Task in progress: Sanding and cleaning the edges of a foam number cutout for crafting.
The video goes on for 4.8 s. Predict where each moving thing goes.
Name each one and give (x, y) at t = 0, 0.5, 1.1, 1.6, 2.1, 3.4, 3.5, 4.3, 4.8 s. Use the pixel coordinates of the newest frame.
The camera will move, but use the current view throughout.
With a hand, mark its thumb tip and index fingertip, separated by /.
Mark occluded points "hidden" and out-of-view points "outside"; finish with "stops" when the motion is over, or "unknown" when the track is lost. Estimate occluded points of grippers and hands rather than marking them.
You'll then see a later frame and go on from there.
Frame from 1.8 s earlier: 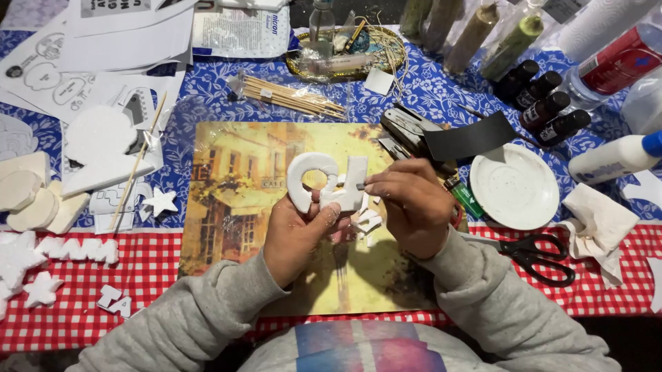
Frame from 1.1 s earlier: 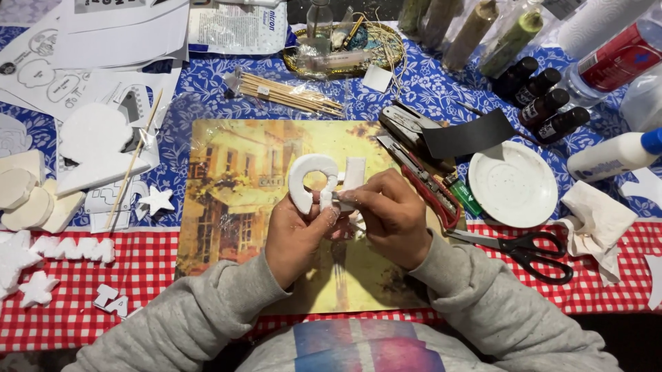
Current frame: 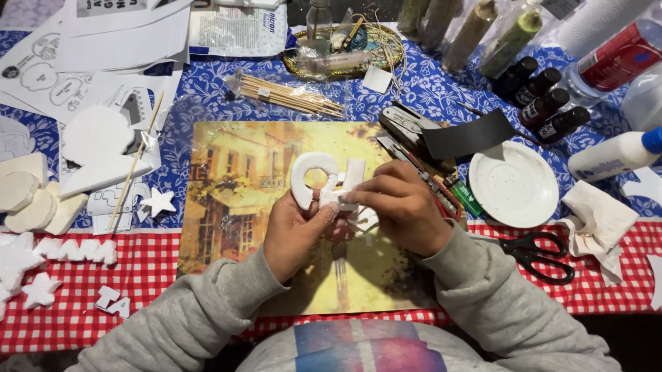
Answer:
white foam number 2: (330, 185) (322, 178) (340, 192) (350, 210) (338, 195) (342, 198) stops
small folded piece of sandpaper: (341, 198) (369, 168) (364, 178) (363, 190) (350, 197) (348, 205) (350, 203) (351, 192) (340, 197)
left hand: (332, 205)/(334, 190) (325, 199)/(328, 188) (346, 214)/(346, 202) (348, 224)/(355, 214) (337, 219)/(333, 195) (342, 224)/(341, 195) (345, 227)/(341, 203) (341, 214)/(343, 199) (345, 220)/(346, 206)
right hand: (370, 201)/(349, 193) (378, 177)/(377, 163) (373, 184)/(373, 173) (375, 193)/(372, 183) (364, 206)/(362, 195) (369, 215)/(371, 204) (368, 213)/(363, 196) (373, 198)/(373, 184) (367, 212)/(357, 194)

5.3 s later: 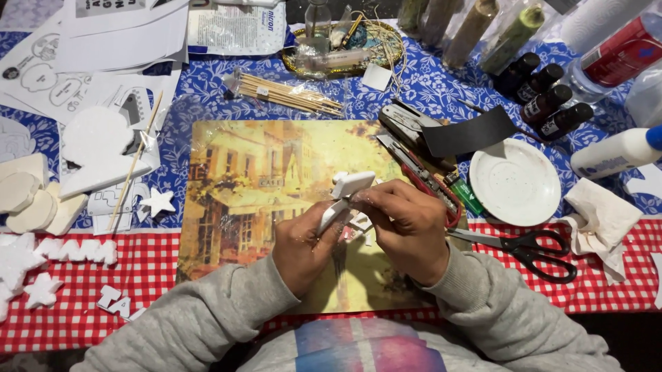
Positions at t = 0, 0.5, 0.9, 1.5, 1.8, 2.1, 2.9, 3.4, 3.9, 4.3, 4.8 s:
small folded piece of sandpaper: (348, 200) (340, 203) (348, 207) (349, 205) (349, 207) (333, 206) (337, 211) (357, 195) (348, 199) stops
left hand: (341, 224)/(342, 201) (338, 224)/(342, 210) (335, 227)/(337, 203) (338, 225)/(340, 208) (336, 229)/(338, 205) (340, 229)/(340, 204) (338, 222)/(341, 198) (334, 212)/(340, 199) (341, 221)/(341, 203) stops
right hand: (370, 208)/(357, 193) (369, 213)/(359, 196) (364, 212)/(355, 197) (371, 213)/(356, 195) (371, 214)/(358, 197) (364, 218)/(355, 203) (367, 222)/(357, 207) (375, 196)/(380, 189) (368, 211)/(358, 194) (364, 216)/(353, 196) (366, 217)/(353, 198)

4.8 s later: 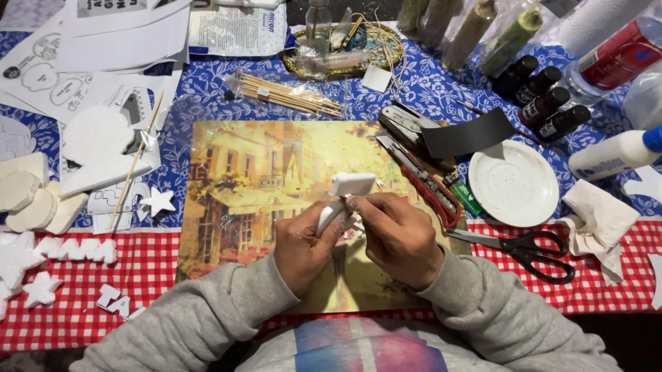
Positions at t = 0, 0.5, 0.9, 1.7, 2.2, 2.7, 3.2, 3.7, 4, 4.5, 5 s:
white foam number 2: (345, 194) (345, 195) (345, 196) (345, 194) (345, 195) (345, 193) (347, 196) (347, 196) (347, 196) (351, 205) (360, 216)
small folded piece of sandpaper: (343, 198) (348, 201) (348, 201) (345, 200) (345, 201) (345, 199) (348, 201) (349, 201) (349, 201) (405, 155) (359, 211)
left hand: (342, 219)/(343, 201) (342, 224)/(343, 207) (340, 222)/(343, 202) (341, 219)/(344, 201) (341, 221)/(342, 202) (341, 218)/(342, 200) (343, 222)/(344, 203) (342, 221)/(344, 202) (343, 224)/(344, 206) (342, 220)/(349, 208) (345, 227)/(353, 218)
right hand: (366, 216)/(354, 197) (367, 219)/(354, 195) (365, 219)/(355, 197) (366, 217)/(357, 196) (364, 218)/(356, 196) (366, 216)/(356, 197) (366, 218)/(358, 195) (366, 219)/(356, 196) (366, 219)/(355, 198) (417, 161)/(418, 156) (373, 188)/(366, 188)

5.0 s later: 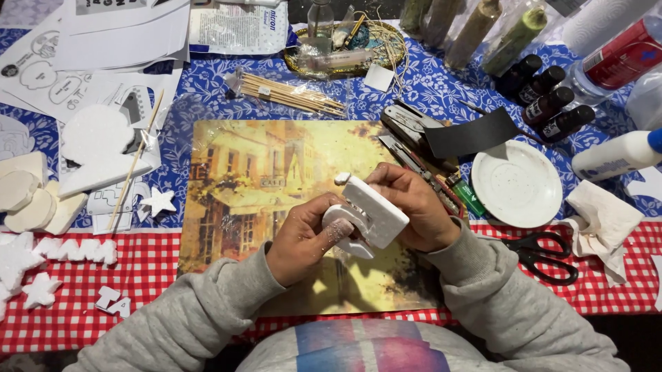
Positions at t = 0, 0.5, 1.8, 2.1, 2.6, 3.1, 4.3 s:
white foam number 2: (363, 215) (361, 219) (360, 223) (361, 224) (363, 226) stops
small folded piece of sandpaper: (362, 211) (357, 207) (356, 226) stops
left hand: (348, 227)/(356, 218) (339, 219)/(362, 219) stops
right hand: (377, 187)/(369, 187) (379, 196)/(373, 196) (372, 224)/(353, 210) (374, 222)/(357, 216) (372, 224)/(355, 210) (369, 220)/(350, 204) (370, 229)/(364, 219)

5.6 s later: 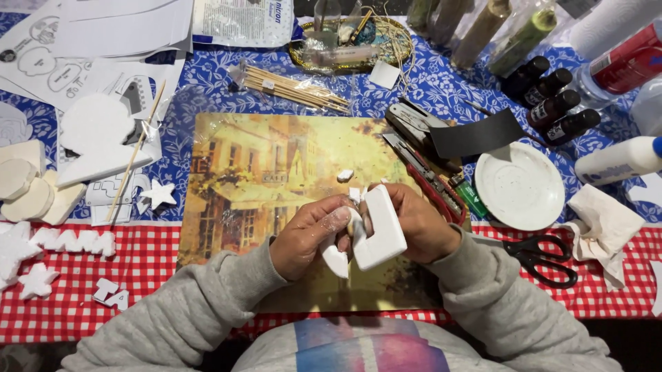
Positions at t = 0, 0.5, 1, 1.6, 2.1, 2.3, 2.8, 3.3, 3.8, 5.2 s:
white foam number 2: (367, 228) (367, 227) (367, 228) (364, 223) (369, 221) (369, 221) (367, 222) (368, 219) (366, 219) (363, 211)
small folded piece of sandpaper: (364, 212) (363, 209) (358, 211) (361, 208) (366, 213) (366, 214) (365, 209) (364, 207) (363, 207) (352, 191)
right hand: (374, 227)/(367, 215) (373, 228)/(366, 216) (369, 216)/(369, 209) (382, 199)/(378, 198) (370, 222)/(357, 201) (368, 221)/(357, 204) (366, 211)/(363, 205) (370, 214)/(359, 203) (368, 224)/(360, 207) (383, 216)/(355, 194)

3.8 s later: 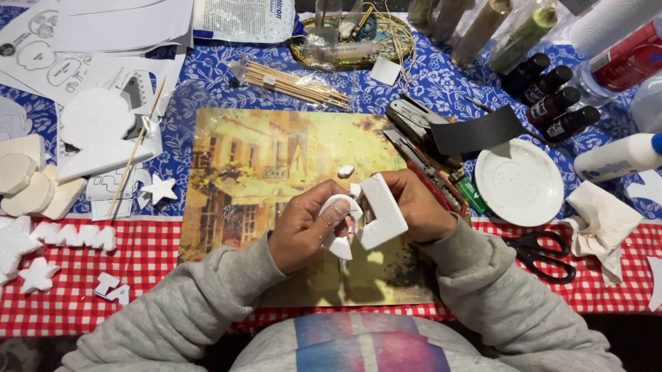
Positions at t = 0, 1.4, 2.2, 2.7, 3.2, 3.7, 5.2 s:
white foam number 2: (366, 215) (363, 207) (357, 204) (363, 201) (368, 212) (371, 219) (363, 217)
small folded piece of sandpaper: (363, 204) (352, 188) (355, 192) (346, 183) (363, 205) (365, 215) (393, 141)
left hand: (344, 206)/(350, 212) (350, 209)/(355, 207) (346, 206)/(352, 203) (351, 211)/(349, 198) (352, 215)/(362, 210) (355, 224)/(366, 213) (346, 207)/(347, 204)
right hand: (367, 220)/(360, 204) (382, 212)/(355, 191) (369, 191)/(363, 180) (381, 173)/(375, 169) (384, 217)/(354, 198) (376, 222)/(353, 199) (406, 149)/(401, 139)

